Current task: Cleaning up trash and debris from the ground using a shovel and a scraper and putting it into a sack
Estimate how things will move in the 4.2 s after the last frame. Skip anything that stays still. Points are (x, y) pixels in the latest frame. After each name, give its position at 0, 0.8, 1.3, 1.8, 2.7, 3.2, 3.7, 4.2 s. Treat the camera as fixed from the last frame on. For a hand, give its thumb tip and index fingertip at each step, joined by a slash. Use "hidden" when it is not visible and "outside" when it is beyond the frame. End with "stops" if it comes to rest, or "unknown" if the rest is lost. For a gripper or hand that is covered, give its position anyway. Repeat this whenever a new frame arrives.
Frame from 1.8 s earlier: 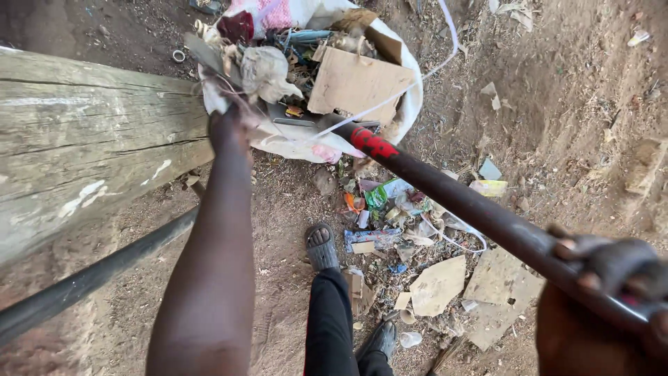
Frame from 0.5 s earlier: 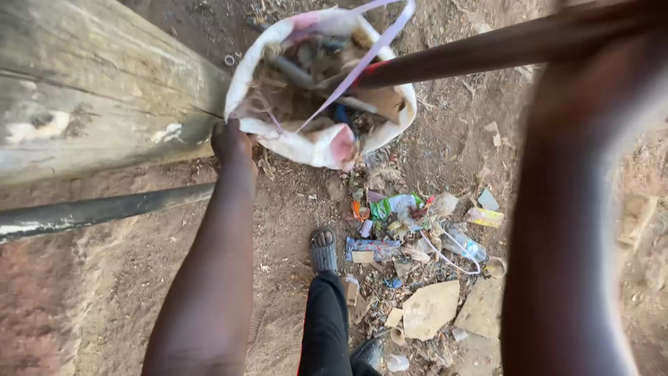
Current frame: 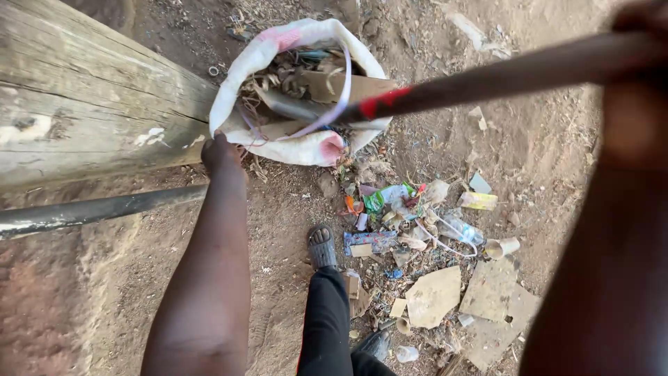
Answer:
shovel with red band: hidden (541, 297) (477, 338) (416, 305) (359, 249) (365, 299) (334, 258) (351, 293)
white woven sack: (303, 94) (273, 93) stops
green cough drops bag: (388, 197) (388, 197) (388, 197) (388, 197) (410, 229) (401, 276) (403, 269) (418, 328)
blue patterned wrapper: (371, 241) (371, 241) (371, 241) (371, 241) (371, 241) (389, 306) (440, 352) (440, 352)
purple paper card: hidden hidden hidden hidden (402, 262) (402, 262) (402, 262) (420, 304)
left hand: (217, 130)/(216, 138) (314, 228)/(287, 217) (445, 353)/(440, 360) (378, 357)/(372, 342) (306, 287)/(316, 267) (311, 347)/(321, 318) (300, 320)/(301, 291) (308, 349)/(316, 317)

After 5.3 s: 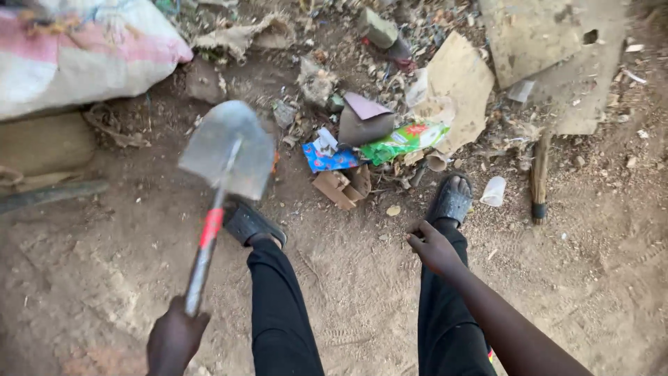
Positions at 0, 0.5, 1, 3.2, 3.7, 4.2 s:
shovel with red band: (211, 227) (239, 225) (235, 241) hidden hidden (224, 216)
cardboard sheet with hole: (584, 63) (584, 63) (584, 63) (563, 71) (586, 14) (632, 50)
left hand: (207, 313)/(191, 309) (221, 311)/(203, 306) (210, 324)/(196, 319) unknown
right hand: (409, 236)/(409, 238) (398, 231)/(396, 231) (401, 245)/(400, 244) (594, 55)/(608, 44) (626, 61)/(634, 47) (478, 59)/(498, 46)

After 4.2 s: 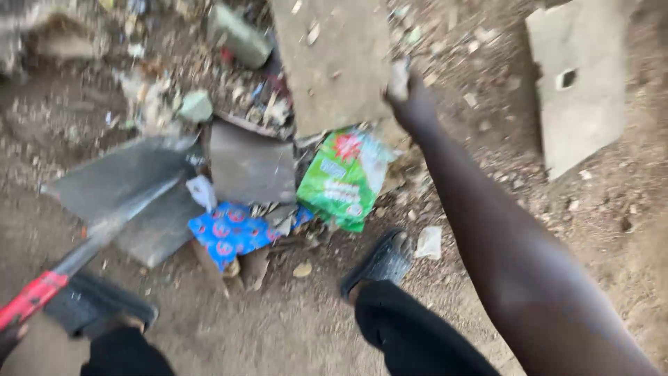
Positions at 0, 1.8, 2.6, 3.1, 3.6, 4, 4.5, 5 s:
shovel with red band: (31, 298) (47, 298) (63, 282) (68, 282) (60, 296) (65, 283) (64, 283) (64, 277)
stiff cardboard scraper: (334, 63) (311, 25) (440, 144) (286, 161) (119, 190) (339, 254) (248, 261) (232, 226)
green cough drops bag: (344, 178) (344, 178) (344, 178) (248, 170) (104, 230) (27, 174) (28, 174) (32, 164)
tan pointed cardboard piece: (365, 95) (365, 95) (365, 95) (252, 111) (111, 131) (119, 175) (124, 177) (132, 167)
purple paper card: (253, 162) (253, 162) (253, 162) (173, 135) (1, 191) (31, 233) (26, 232) (37, 228)
left hand: (42, 315)/(35, 323) (44, 318)/(15, 339) (66, 303)/(23, 316) (57, 306)/(38, 304) (63, 310)/(39, 307) (57, 306)/(34, 306) (57, 304)/(25, 292) (53, 307)/(32, 306)
right hand: (385, 84)/(413, 66) (321, 35)/(380, 17) (426, 170)/(437, 154) (321, 210)/(316, 180) (162, 260)/(165, 193) (335, 279)/(357, 255) (238, 284)/(252, 261) (244, 278)/(279, 241)

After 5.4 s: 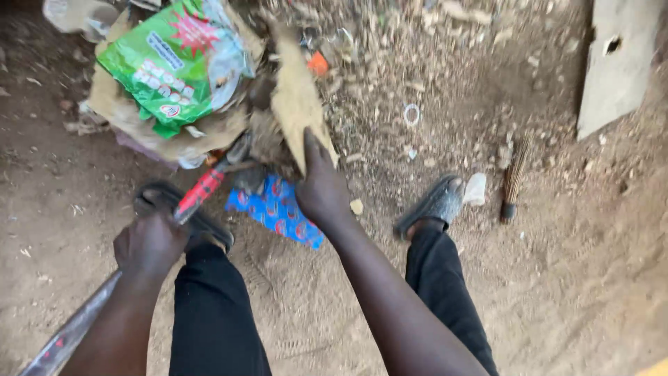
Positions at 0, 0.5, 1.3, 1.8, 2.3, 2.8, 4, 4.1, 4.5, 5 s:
shovel with red band: (200, 192) (192, 246) hidden hidden hidden hidden hidden hidden hidden outside
stiff cardboard scraper: (300, 104) (288, 123) hidden hidden hidden hidden hidden hidden hidden (310, 191)
green cough drops bag: (175, 63) (118, 13) (162, 82) stops
tan pointed cardboard piece: (177, 120) (131, 91) (120, 76) (113, 67) stops
left hand: (183, 225)/(160, 202) (176, 302)/(172, 274) unknown
right hand: (308, 184)/(308, 128) (327, 247)/(303, 143) unknown

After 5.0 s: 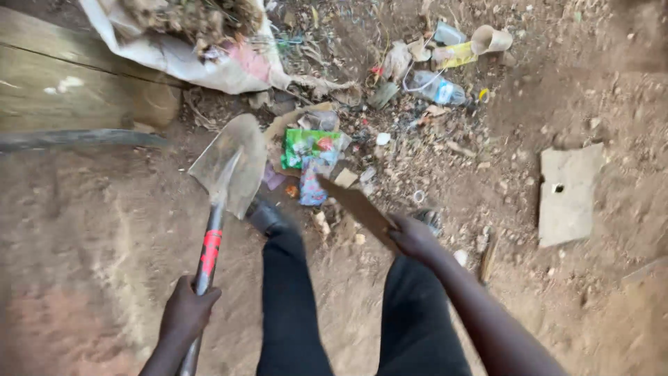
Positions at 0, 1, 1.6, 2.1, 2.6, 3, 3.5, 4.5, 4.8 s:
shovel with red band: (210, 251) (205, 226) (184, 225) (213, 221) (253, 208) (292, 202) (304, 195) (304, 205) (302, 208)
stiff cardboard scraper: (360, 212) (363, 189) (251, 167) (388, 130) (356, 188) (403, 143) (524, 117) (427, 121) (493, 40)
green cough drops bag: (311, 148) (311, 148) (311, 148) (311, 148) (311, 148) (311, 148) (311, 148) (344, 176) (340, 178)
blue patterned wrapper: (314, 180) (336, 140) (440, 83) (440, 83) (440, 83) (440, 83) (440, 83) (372, 91) (399, 88)
tan pointed cardboard piece: (287, 131) (287, 131) (287, 131) (287, 131) (287, 131) (287, 131) (287, 131) (367, 137) (371, 140)
stained corrugated cardboard piece: (334, 222) (334, 222) (334, 222) (334, 222) (339, 180) (391, 101) (405, 125) (320, 124) (322, 125)
small orange wrapper: (292, 191) (313, 187) (475, 98) stops
left hand: (218, 289)/(206, 289) (215, 254)/(204, 251) (195, 252)/(187, 251) (218, 247)/(209, 245) (259, 234)/(251, 231) (292, 227)/(290, 226) (306, 217)/(303, 219) (307, 223)/(301, 227) (304, 224)/(298, 228)
right hand: (386, 231)/(387, 224) (389, 197)/(388, 196) (275, 177)/(275, 181) (394, 142)/(400, 137) (369, 178)/(367, 172) (426, 155)/(425, 150) (528, 139)/(528, 129) (452, 149)/(446, 136) (495, 55)/(493, 53)

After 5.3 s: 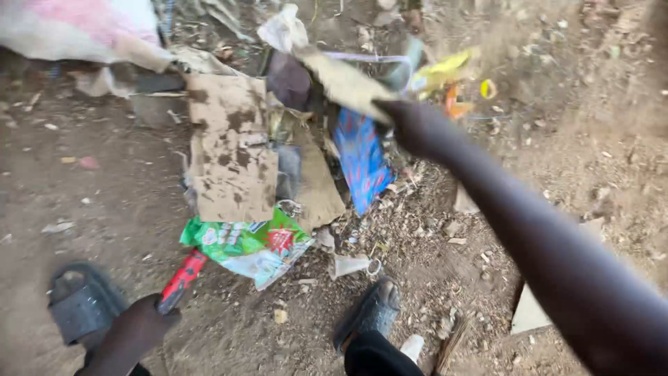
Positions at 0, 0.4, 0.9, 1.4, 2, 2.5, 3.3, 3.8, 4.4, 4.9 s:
shovel with red band: (184, 277) (170, 296) (131, 349) outside outside hidden hidden hidden hidden hidden
stiff cardboard scraper: (347, 86) (314, 144) (273, 159) hidden hidden hidden hidden hidden hidden hidden
green cough drops bag: (248, 245) (201, 259) (185, 277) (13, 216) outside outside outside outside outside outside
blue patterned wrapper: (362, 159) (309, 233) (290, 161) stops
tan pointed cardboard piece: (313, 180) (272, 217) (265, 234) (136, 130) hidden hidden outside outside outside outside
stained corrugated cardboard piece: (232, 146) (190, 154) (144, 157) outside outside outside outside outside outside outside
yellow wrapper: (444, 69) (381, 127) (381, 127) (381, 127) (381, 127) hidden hidden hidden hidden hidden
left hand: (175, 315)/(168, 318) (180, 316)/(170, 317) outside/(132, 374) outside unknown
right hand: (388, 117)/(374, 92) (329, 215)/(322, 167) (294, 274)/(299, 194) unknown

